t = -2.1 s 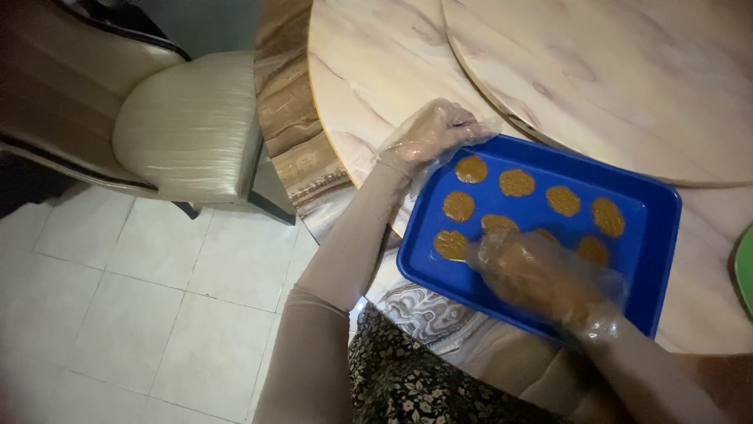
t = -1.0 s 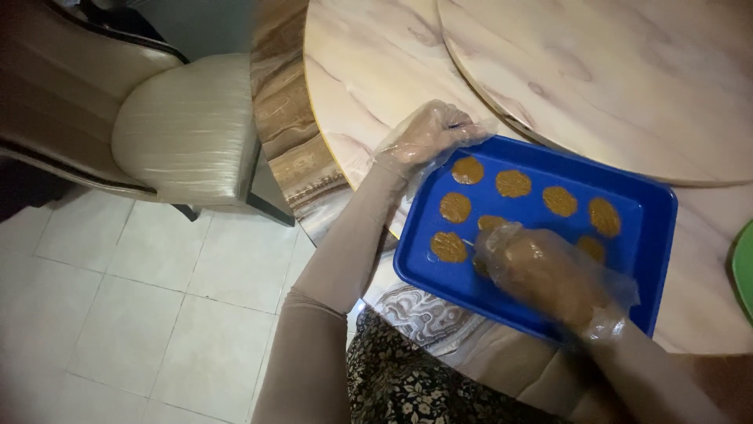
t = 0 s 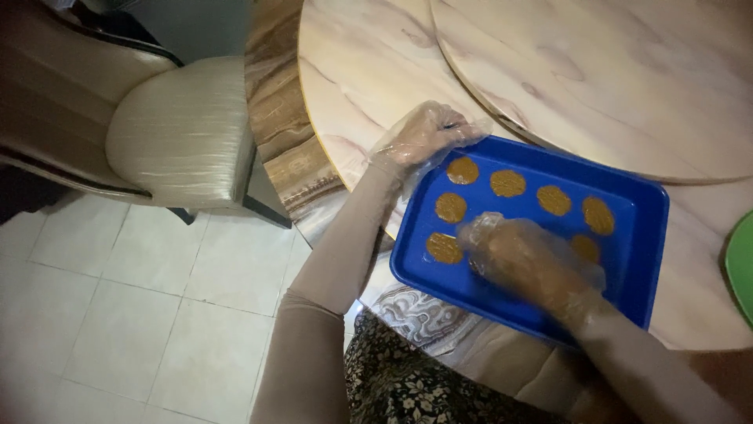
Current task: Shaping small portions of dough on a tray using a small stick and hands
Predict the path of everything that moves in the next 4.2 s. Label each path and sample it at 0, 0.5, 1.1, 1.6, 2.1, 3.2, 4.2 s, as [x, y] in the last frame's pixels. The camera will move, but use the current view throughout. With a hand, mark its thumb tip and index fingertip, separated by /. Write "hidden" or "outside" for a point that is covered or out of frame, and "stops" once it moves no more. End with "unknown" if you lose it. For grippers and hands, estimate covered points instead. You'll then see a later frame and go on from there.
small wooden toothpick: [449, 239] [460, 248] [461, 262] [446, 253] [450, 249] [463, 261] [460, 233]
right hand: [484, 242]/[483, 234] [492, 251]/[490, 256] [485, 272]/[487, 266] [467, 271]/[471, 271] [450, 268]/[464, 261] [487, 265]/[478, 256] [508, 209]/[539, 219]

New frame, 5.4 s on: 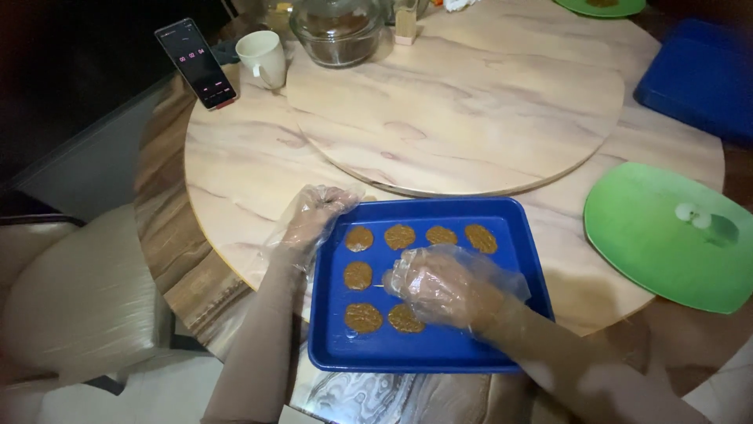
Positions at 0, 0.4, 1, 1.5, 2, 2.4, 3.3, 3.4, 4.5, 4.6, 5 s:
left hand: [366, 201]/[364, 210] [365, 203]/[362, 210] [363, 208]/[363, 211] [356, 204]/[354, 212] [358, 197]/[328, 217] [358, 205]/[355, 213] [360, 207]/[360, 214] [362, 206]/[361, 216] [363, 202]/[359, 214] stops
right hand: [417, 287]/[409, 268] [412, 285]/[406, 265] [405, 285]/[403, 264] [409, 291]/[409, 269] [419, 297]/[418, 265] [418, 287]/[415, 268] [405, 281]/[427, 288] [409, 285]/[430, 289] [417, 271]/[428, 269] stops

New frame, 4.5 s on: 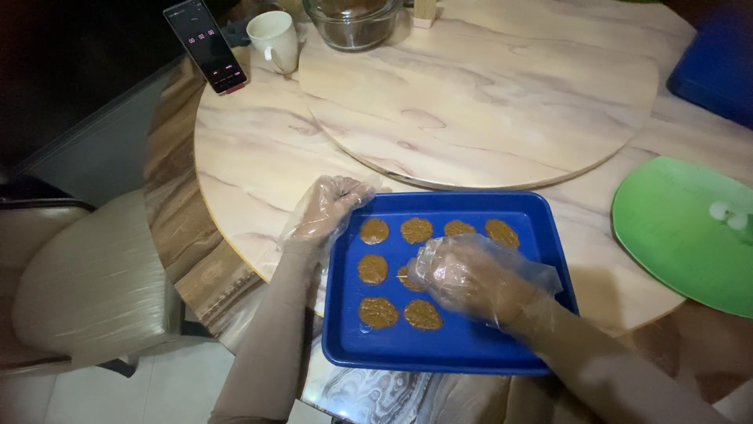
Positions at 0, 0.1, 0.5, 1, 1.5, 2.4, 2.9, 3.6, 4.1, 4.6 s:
small wooden toothpick: [404, 276] [403, 277] [404, 276] [403, 290] [389, 293] [390, 290] [389, 302] [397, 321] [404, 308] [391, 300]
right hand: [434, 264]/[444, 262] [433, 263]/[444, 260] [435, 265]/[444, 264] [438, 290]/[442, 290] [417, 304]/[421, 294] [422, 274]/[420, 274] [420, 288]/[418, 290] [410, 309]/[409, 318] [425, 305]/[432, 309] [411, 283]/[425, 291]

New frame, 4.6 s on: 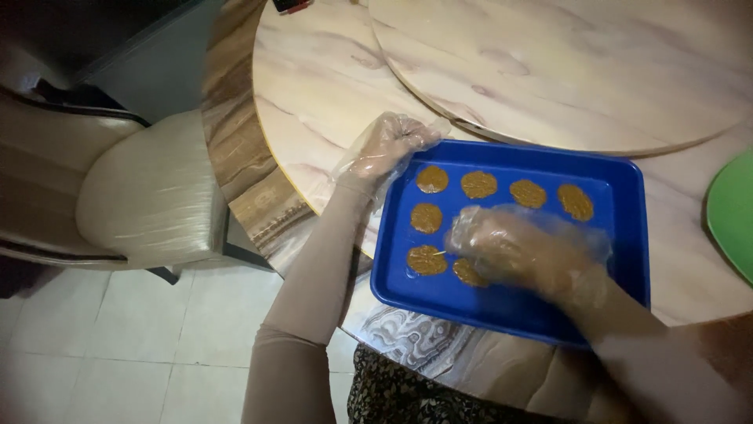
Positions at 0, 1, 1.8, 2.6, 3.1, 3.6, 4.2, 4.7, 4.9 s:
small wooden toothpick: [438, 253] [434, 239] [429, 218] [432, 220] [435, 224] [439, 224] [434, 215] [440, 220] [439, 212]
right hand: [462, 239]/[474, 250] [482, 234]/[483, 242] [458, 214]/[458, 220] [463, 220]/[466, 219] [466, 225]/[470, 226] [468, 228]/[475, 227] [458, 217]/[463, 216] [465, 224]/[475, 226] [462, 225]/[471, 225]

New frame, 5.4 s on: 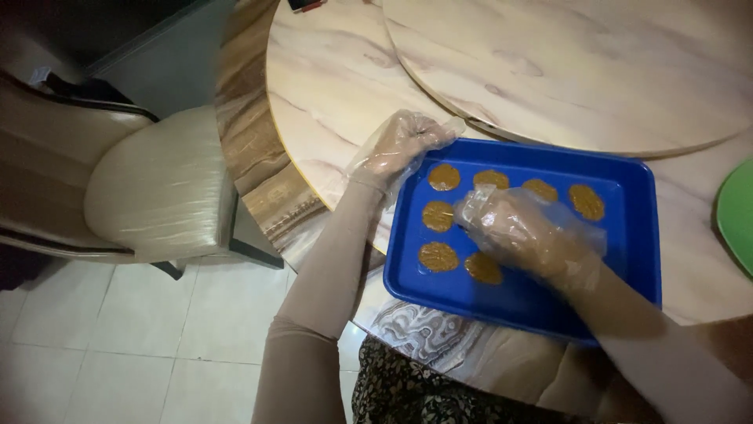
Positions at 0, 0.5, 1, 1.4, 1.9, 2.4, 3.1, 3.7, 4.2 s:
small wooden toothpick: [448, 214] [452, 212] [446, 208] [433, 210] [433, 215] hidden hidden hidden [444, 209]
right hand: [477, 217]/[483, 220] [473, 217]/[482, 212] [466, 220]/[470, 214] [460, 217]/[464, 217] [471, 232]/[473, 239] [462, 222]/[466, 233] [455, 221]/[457, 229] [471, 226]/[468, 235] [466, 214]/[474, 218]

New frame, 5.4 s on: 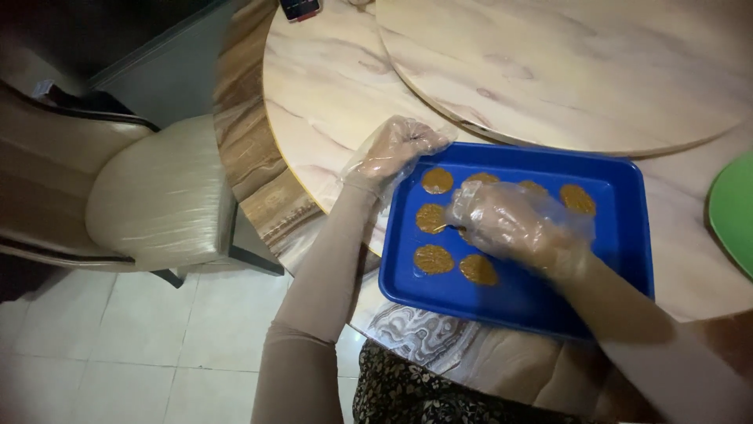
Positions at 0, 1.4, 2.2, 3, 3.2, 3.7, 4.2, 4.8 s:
small wooden toothpick: [441, 226] [428, 214] hidden [441, 216] [442, 216] [445, 217] [445, 224] [440, 220]
right hand: [460, 232]/[463, 226] [469, 183]/[476, 193] [468, 225]/[468, 217] [454, 225]/[466, 223] [454, 223]/[459, 222] [468, 230]/[462, 217] [466, 220]/[462, 222] [456, 221]/[464, 221]

